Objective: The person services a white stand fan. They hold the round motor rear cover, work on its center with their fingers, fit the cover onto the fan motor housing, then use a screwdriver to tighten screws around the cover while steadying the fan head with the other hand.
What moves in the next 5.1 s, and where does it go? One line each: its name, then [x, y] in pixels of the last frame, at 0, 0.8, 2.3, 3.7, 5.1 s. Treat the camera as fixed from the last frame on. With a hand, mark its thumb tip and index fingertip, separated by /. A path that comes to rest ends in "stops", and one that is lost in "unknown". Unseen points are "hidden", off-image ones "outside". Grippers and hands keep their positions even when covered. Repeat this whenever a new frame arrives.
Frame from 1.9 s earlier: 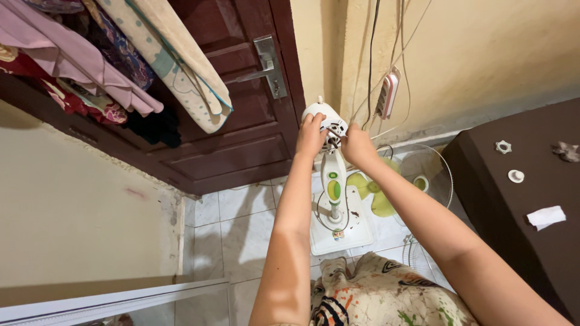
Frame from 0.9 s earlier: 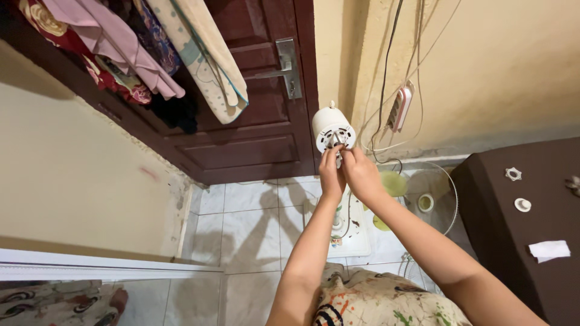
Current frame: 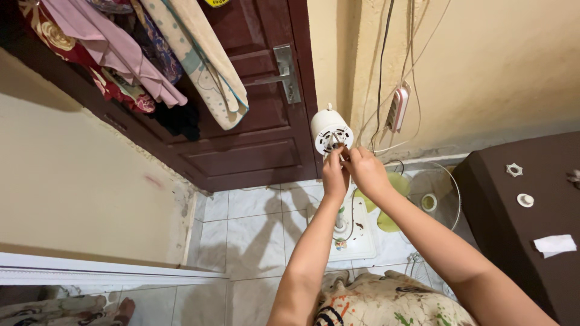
dark-handled screwdriver: [343, 153] [341, 149] [335, 143] [344, 147] [350, 149]
left hand: [345, 160]/[342, 148] [342, 156]/[344, 143] [328, 146]/[324, 126] [336, 140]/[330, 127] [336, 140]/[331, 128]
right hand: [345, 164]/[352, 157] [344, 161]/[349, 150] [340, 156]/[343, 148] [352, 153]/[352, 151] [351, 160]/[356, 153]

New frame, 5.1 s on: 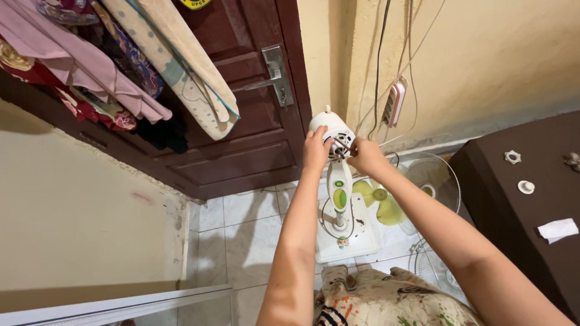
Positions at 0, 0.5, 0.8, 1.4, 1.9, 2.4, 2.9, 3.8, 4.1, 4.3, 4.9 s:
dark-handled screwdriver: [348, 149] [354, 153] [349, 155] [338, 145] [346, 146] [355, 151] [375, 162] [356, 126] [358, 122] [356, 118] [358, 113]
white fan motor head with round cover: [333, 134] [331, 134] [332, 134] [331, 133] [333, 133] [332, 134] [333, 138] [324, 128] [324, 128] [324, 125] [324, 121]
left hand: [333, 140]/[326, 128] [331, 140]/[325, 127] [333, 140]/[326, 127] [332, 140]/[325, 127] [332, 137]/[326, 125] [332, 140]/[326, 127] [330, 146]/[323, 130] [317, 120]/[307, 118] [318, 120]/[306, 118] [317, 116]/[305, 115] [316, 111]/[306, 114]
right hand: [350, 160]/[354, 152] [347, 143]/[344, 150] [348, 148]/[349, 152] [344, 149]/[347, 150] [347, 153]/[351, 153] [349, 140]/[344, 145] [370, 158]/[372, 162] [344, 129]/[343, 128] [345, 127]/[343, 126] [344, 124]/[342, 123] [344, 120]/[344, 120]

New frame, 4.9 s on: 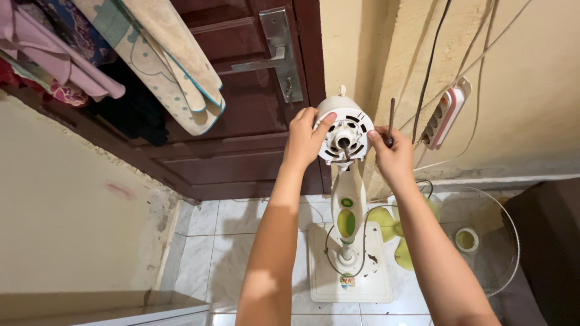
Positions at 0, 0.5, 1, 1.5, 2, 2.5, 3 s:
dark-handled screwdriver: [391, 126] [399, 128] [400, 127] [400, 128] [397, 139] [347, 137] [407, 130]
white fan motor head with round cover: [343, 130] [349, 131] [350, 131] [349, 134] [349, 142] [346, 139] [352, 146]
left hand: [333, 115]/[320, 117] [344, 122]/[323, 117] [344, 120]/[324, 117] [339, 125]/[317, 113] [333, 131]/[324, 122] [337, 135]/[328, 130] [338, 136]/[329, 128]
right hand: [371, 132]/[371, 133] [378, 134]/[376, 132] [380, 134]/[378, 134] [380, 136]/[379, 135] [377, 144]/[378, 141] [348, 147]/[356, 144] [382, 139]/[384, 136]

